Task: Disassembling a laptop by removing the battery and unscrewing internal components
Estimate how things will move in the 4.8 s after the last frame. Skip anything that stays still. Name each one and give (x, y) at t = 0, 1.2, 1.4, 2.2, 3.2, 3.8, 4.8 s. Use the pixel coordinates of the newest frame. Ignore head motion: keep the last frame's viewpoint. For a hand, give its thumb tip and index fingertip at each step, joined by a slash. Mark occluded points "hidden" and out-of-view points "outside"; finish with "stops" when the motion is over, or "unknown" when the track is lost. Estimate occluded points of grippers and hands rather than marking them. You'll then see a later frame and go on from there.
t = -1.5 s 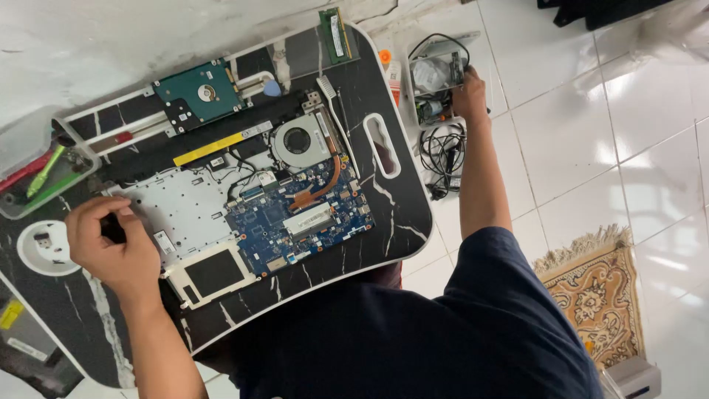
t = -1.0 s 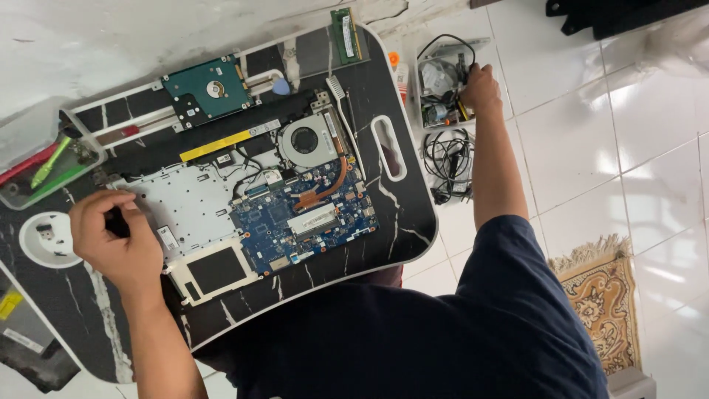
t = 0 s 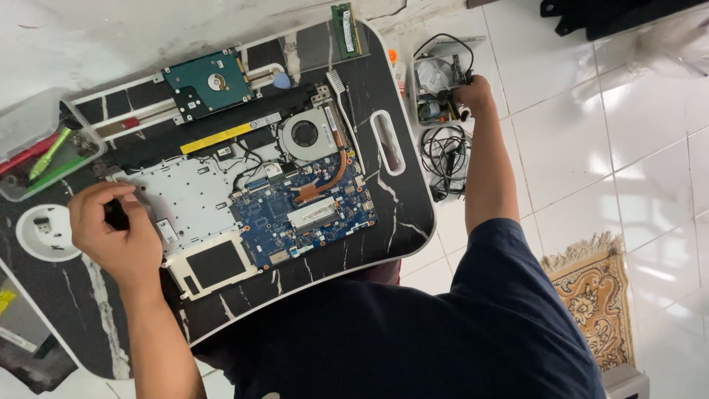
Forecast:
yellow and black tool: (460, 107) (460, 107) (463, 106) (475, 103) (477, 98) (481, 103) (470, 111)
right hand: (456, 95)/(457, 92) (394, 95)/(403, 95) (442, 91)/(439, 95) (433, 106)/(456, 91) (429, 101)/(455, 92) (441, 92)/(468, 93) (396, 30)/(396, 21)

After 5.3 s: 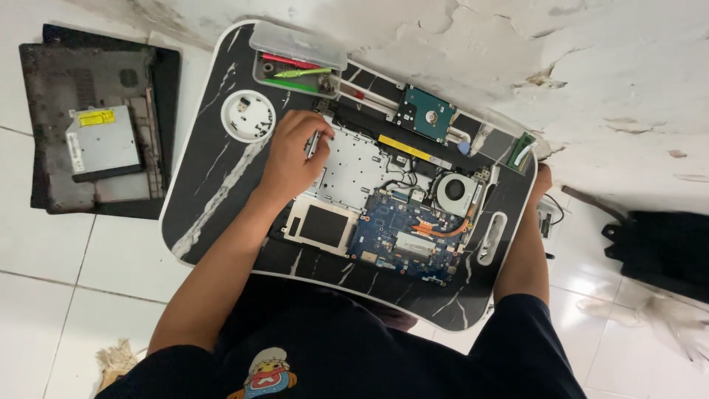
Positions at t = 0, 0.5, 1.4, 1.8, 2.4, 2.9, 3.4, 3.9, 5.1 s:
left hand: (322, 136)/(331, 138) (322, 142)/(329, 144) (264, 70)/(277, 50) (251, 54)/(277, 40) (277, 90)/(293, 94) (324, 141)/(338, 136) (325, 139)/(336, 136) (322, 137)/(335, 135) (334, 156)/(336, 162)
right hand: (524, 164)/(529, 164) (538, 172)/(548, 174) (373, 204)/(375, 197) (321, 115)/(318, 95) (501, 173)/(501, 168) (513, 190)/(512, 186) (515, 191)/(513, 187) (500, 193)/(503, 189) (509, 188)/(508, 184)

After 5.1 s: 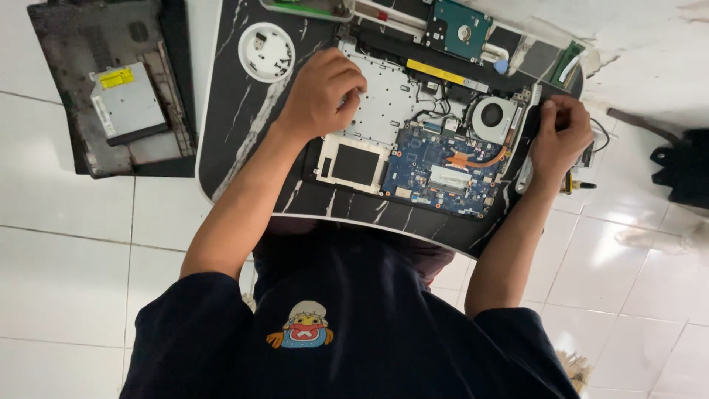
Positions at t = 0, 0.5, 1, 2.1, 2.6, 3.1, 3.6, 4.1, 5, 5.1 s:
left hand: (357, 85)/(361, 92) (325, 60)/(342, 63) (319, 56)/(335, 54) (407, 57)/(417, 46) (408, 68)/(415, 48) (421, 115)/(412, 102) (423, 110)/(412, 117) stops
right hand: (553, 103)/(552, 100) (552, 102)/(550, 100) (547, 104)/(543, 104) (460, 112)/(463, 108) (456, 121)/(459, 118) (451, 120)/(450, 116) (454, 105)/(459, 103) (478, 82)/(460, 101) (454, 118)/(460, 111) (455, 117)/(459, 112)

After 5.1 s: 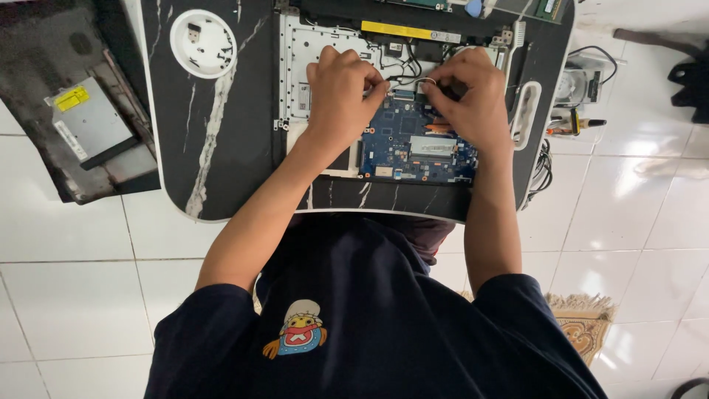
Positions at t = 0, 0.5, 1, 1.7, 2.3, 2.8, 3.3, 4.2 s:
left hand: (387, 84)/(379, 89) (387, 83)/(378, 89) (387, 85)/(381, 90) (388, 84)/(381, 91) (402, 98)/(403, 89) (410, 97)/(407, 83) (405, 101)/(406, 84) (377, 93)/(377, 88)
right hand: (425, 84)/(429, 78) (423, 88)/(430, 94) (422, 107)/(426, 100) (432, 70)/(431, 68) (427, 77)/(427, 72) (436, 79)/(430, 68) (445, 79)/(433, 74) (395, 79)/(394, 70)

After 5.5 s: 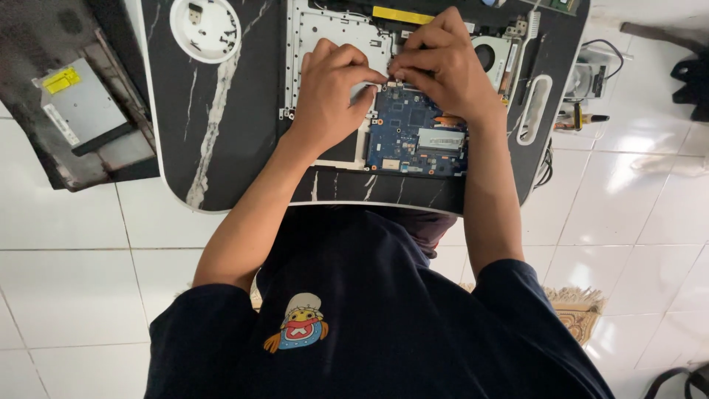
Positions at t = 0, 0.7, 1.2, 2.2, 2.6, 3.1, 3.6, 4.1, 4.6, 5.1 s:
left hand: (377, 85)/(385, 80) (372, 84)/(386, 81) (364, 103)/(372, 92) (364, 114)/(356, 121) (198, 47)/(184, 54) (170, 29)/(152, 18) (153, 35)/(177, 38) (177, 54)/(204, 56) (166, 44)/(189, 49) (166, 42)/(188, 49)
right hand: (393, 75)/(389, 64) (404, 41)/(402, 40) (420, 45)/(416, 38) (418, 37)/(416, 34) (407, 49)/(405, 47) (410, 45)/(408, 44) (419, 40)/(415, 34) (416, 42)/(413, 37) (470, 18)/(452, 19) (467, 35)/(442, 28)

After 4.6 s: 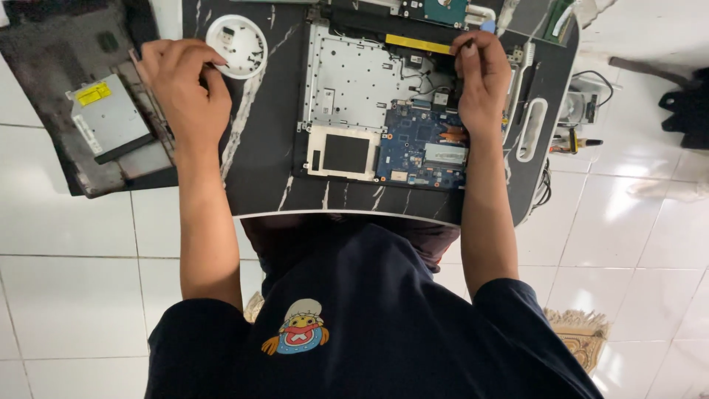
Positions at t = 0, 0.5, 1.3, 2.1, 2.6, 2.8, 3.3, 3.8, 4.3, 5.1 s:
thin black screwdriver: (532, 81) (532, 81) (532, 81) (532, 81) (532, 81) (532, 81) (535, 67) (537, 46) (536, 39) (529, 48)
left hand: (202, 63)/(222, 67) (202, 61)/(221, 67) (325, 69)/(296, 49) (341, 52)/(310, 23) (386, 48)/(390, 15) (385, 48)/(387, 17) (388, 46)/(392, 16) (373, 40)/(391, 15) (372, 33)/(390, 15) (371, 33)/(389, 14)
right hand: (472, 47)/(457, 47) (470, 62)/(447, 55) (514, 97)/(522, 91) (521, 89)/(514, 93) (522, 96)/(514, 99) (533, 102)/(556, 89) (539, 76)/(540, 81) (534, 47)/(592, 25) (527, 45)/(562, 22) (519, 54)/(549, 37)

